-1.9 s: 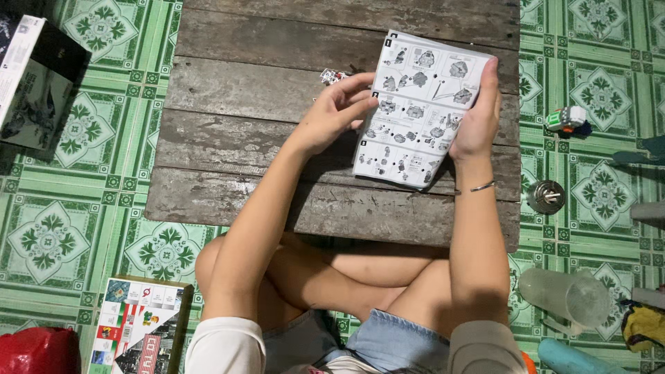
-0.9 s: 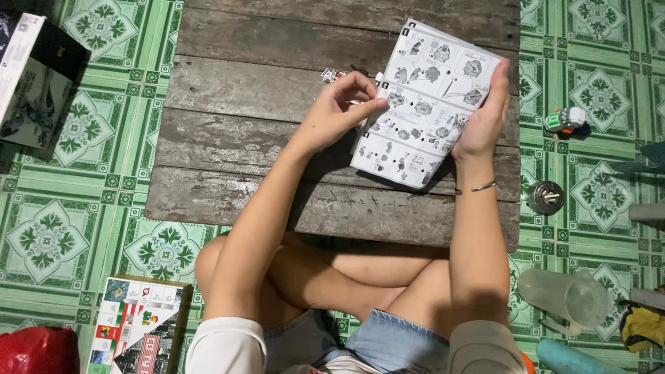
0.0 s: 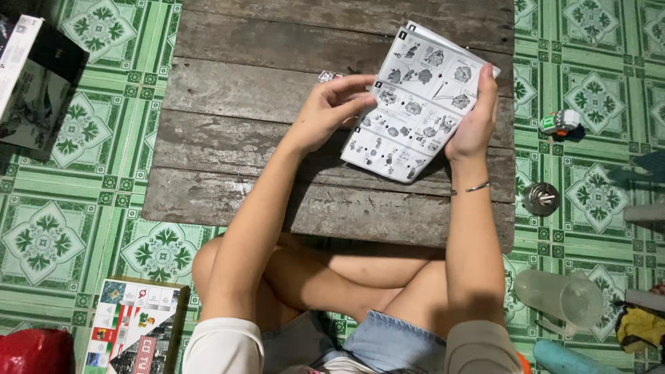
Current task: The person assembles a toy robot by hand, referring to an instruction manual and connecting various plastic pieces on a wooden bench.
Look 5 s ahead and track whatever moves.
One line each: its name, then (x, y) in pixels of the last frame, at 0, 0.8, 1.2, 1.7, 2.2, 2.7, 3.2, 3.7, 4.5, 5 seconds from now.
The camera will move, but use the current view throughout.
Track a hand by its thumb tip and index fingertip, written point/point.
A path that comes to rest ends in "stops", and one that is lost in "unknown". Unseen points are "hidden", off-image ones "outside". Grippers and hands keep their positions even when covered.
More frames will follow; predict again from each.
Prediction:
folded instruction manual: (418, 103) (423, 115) (466, 135) (456, 139) (452, 119) (453, 112) (451, 117) (459, 123) (466, 124) (466, 124)
left hand: (372, 103)/(377, 79) (349, 84)/(353, 66) (351, 90)/(335, 64) (329, 80)/(334, 77) (328, 80)/(334, 73) (340, 89)/(335, 71) (332, 82)/(334, 64) (308, 67)/(319, 54) (330, 87)/(334, 73) (322, 87)/(336, 81)
right hand: (490, 68)/(459, 57) (481, 64)/(467, 59) (514, 88)/(506, 87) (494, 94)/(503, 82) (508, 73)/(509, 63) (516, 71)/(518, 57) (501, 74)/(505, 65) (487, 87)/(506, 70) (403, 108)/(404, 87) (391, 107)/(396, 94)

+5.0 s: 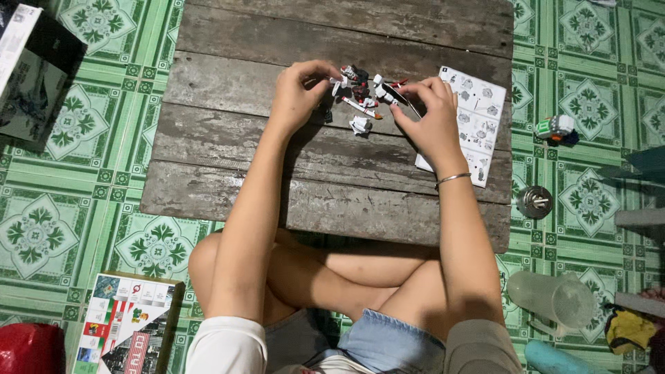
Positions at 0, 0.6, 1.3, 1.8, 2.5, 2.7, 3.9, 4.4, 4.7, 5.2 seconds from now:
folded instruction manual: (467, 126) (455, 129) (464, 116) (464, 116) (464, 116) (464, 116) (464, 116) (464, 116) (462, 112) (468, 99)
black, white and red robot part with long thin sword: (391, 93) (390, 94) (390, 94) (386, 99) (377, 92) (377, 93) (400, 90) (392, 100) (387, 105) (387, 105)
dark red and black robot part: (359, 91) (359, 91) (359, 91) hidden hidden hidden hidden (324, 59) (327, 69) (327, 69)
left hand: (325, 85)/(339, 79) (320, 79)/(338, 74) (334, 80)/(340, 80) (365, 102)/(362, 85) (370, 100)/(377, 70) (369, 94)/(378, 73) (353, 94)/(358, 77) (325, 63)/(325, 56) (326, 72)/(327, 64) (338, 68)/(335, 45)
right hand: (392, 107)/(397, 94) (473, 122)/(490, 129) (420, 95)/(437, 68) (394, 109)/(397, 93) (376, 105)/(386, 98) (375, 107)/(387, 99) (410, 93)/(413, 92) (402, 102)/(399, 98) (484, 96)/(509, 99) (504, 95)/(515, 90)

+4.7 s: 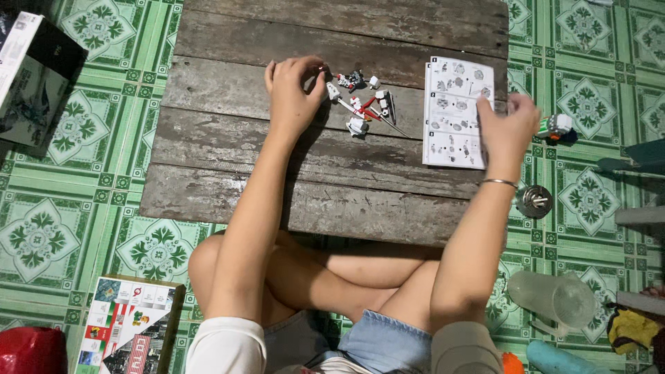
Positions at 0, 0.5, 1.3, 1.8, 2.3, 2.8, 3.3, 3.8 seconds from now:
folded instruction manual: (458, 112) (464, 100) (423, 93) (410, 68) (413, 53) (380, 90) (393, 70) (418, 69)
left hand: (322, 74)/(323, 66) (333, 71)/(330, 48) (387, 113)/(383, 72) (373, 90)/(374, 74) (330, 60)/(329, 39) (348, 85)/(356, 74) (326, 73)/(342, 69) (322, 65)/(325, 67)
right hand: (479, 96)/(505, 99) (500, 95)/(510, 90) (460, 85)/(451, 57) (406, 109)/(410, 91) (486, 68)/(521, 54) (420, 133)/(391, 83) (516, 68)/(514, 55) (558, 89)/(553, 75)

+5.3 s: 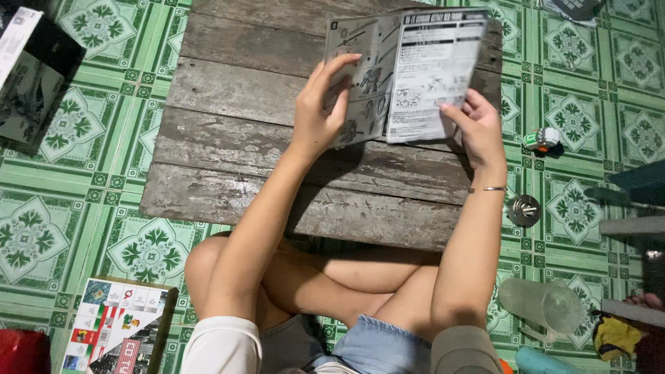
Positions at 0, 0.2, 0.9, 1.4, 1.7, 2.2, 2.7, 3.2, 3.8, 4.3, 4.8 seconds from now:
folded instruction manual: (400, 78) (409, 75) (444, 40) (373, 47) (401, 63) (409, 75) (404, 82) (408, 83) (405, 85) (472, 74) (472, 75)
white robot head with green accent: hidden hidden hidden hidden hidden hidden hidden hidden hidden (337, 140) (333, 126)
left hand: (343, 90)/(354, 59) (340, 82)/(345, 49) (365, 87)/(370, 68) (377, 95)/(363, 114) (372, 96)/(377, 90) (368, 88)/(378, 84) (362, 83)/(372, 74) (361, 85)/(370, 74) (359, 88)/(366, 80) (343, 162)/(341, 134) (337, 136)/(339, 122)
right hand: (442, 110)/(447, 88) (468, 93)/(466, 85) (481, 91)/(482, 80) (373, 128)/(381, 91) (461, 90)/(458, 80) (424, 106)/(419, 87) (435, 86)/(423, 82) (442, 87)/(431, 72) (441, 91)/(435, 78) (499, 85)/(507, 78) (499, 86)/(508, 79)

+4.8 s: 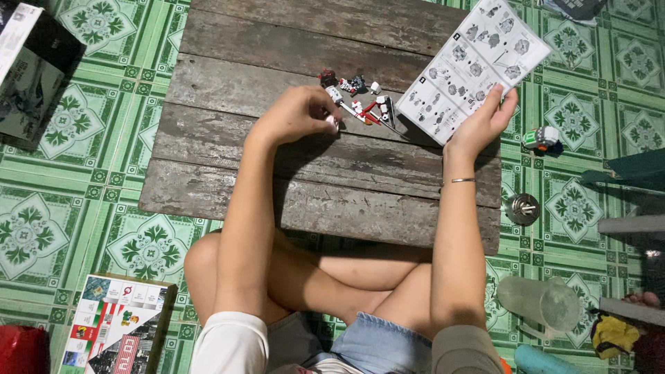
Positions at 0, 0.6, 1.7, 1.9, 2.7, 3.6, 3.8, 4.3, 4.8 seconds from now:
folded instruction manual: (472, 73) (470, 84) (477, 79) (466, 81) (440, 103) stops
white robot head with green accent: (332, 123) (324, 74) (327, 72) (300, 49) (312, 56) (312, 67) (311, 65) (329, 75) (377, 109)
left hand: (337, 132)/(339, 119) (328, 85)/(332, 63) (322, 75)/(330, 56) (293, 51)/(299, 36) (306, 61)/(310, 39) (316, 71)/(318, 53) (327, 74)/(324, 56) (344, 84)/(326, 74) (372, 112)/(369, 99)
right hand: (499, 83)/(508, 76) (505, 89)/(501, 86) (515, 89)/(511, 92) (508, 90)/(510, 82) (474, 101)/(479, 88) (474, 102)/(479, 91) (474, 102)/(479, 92) (473, 85)/(487, 69) (365, 118)/(374, 95)

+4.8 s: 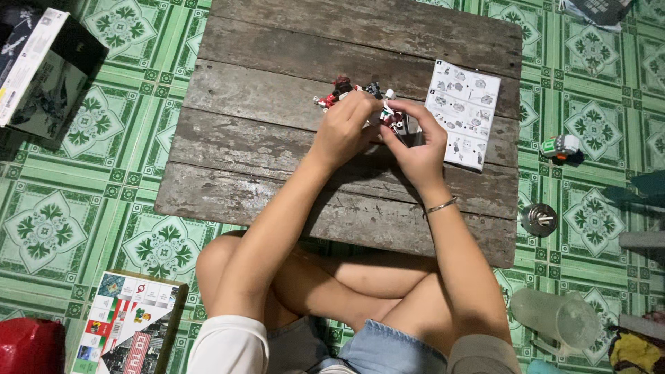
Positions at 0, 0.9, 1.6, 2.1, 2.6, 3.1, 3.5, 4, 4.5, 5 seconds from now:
white robot head with green accent: (392, 117) (431, 93) (436, 91) (429, 91) (432, 89) (427, 92) (425, 92) (410, 99) (483, 79) (483, 98)
white stick piece with orange tip: (369, 119) (369, 119) (369, 119) (369, 118) (353, 132) (358, 129) stops
small white armor piece: (349, 102) (349, 102) (339, 81) hidden hidden hidden (340, 95) (344, 96) (334, 75) (339, 75)
left hand: (387, 120)/(384, 107) (363, 122)/(354, 86) (339, 75)/(338, 77) (355, 120)/(363, 99) (348, 116)/(349, 97) (362, 106)/(362, 86) (311, 74)/(316, 65) (351, 106)/(341, 90) (338, 89)/(333, 68) (343, 87)/(341, 67)
right hand: (379, 126)/(390, 103) (431, 105)/(440, 82) (431, 99)/(444, 79) (427, 99)/(437, 80) (428, 100)/(439, 79) (421, 99)/(430, 83) (421, 99)/(431, 83) (405, 109)/(413, 87) (471, 83)/(492, 69) (470, 105)/(483, 90)

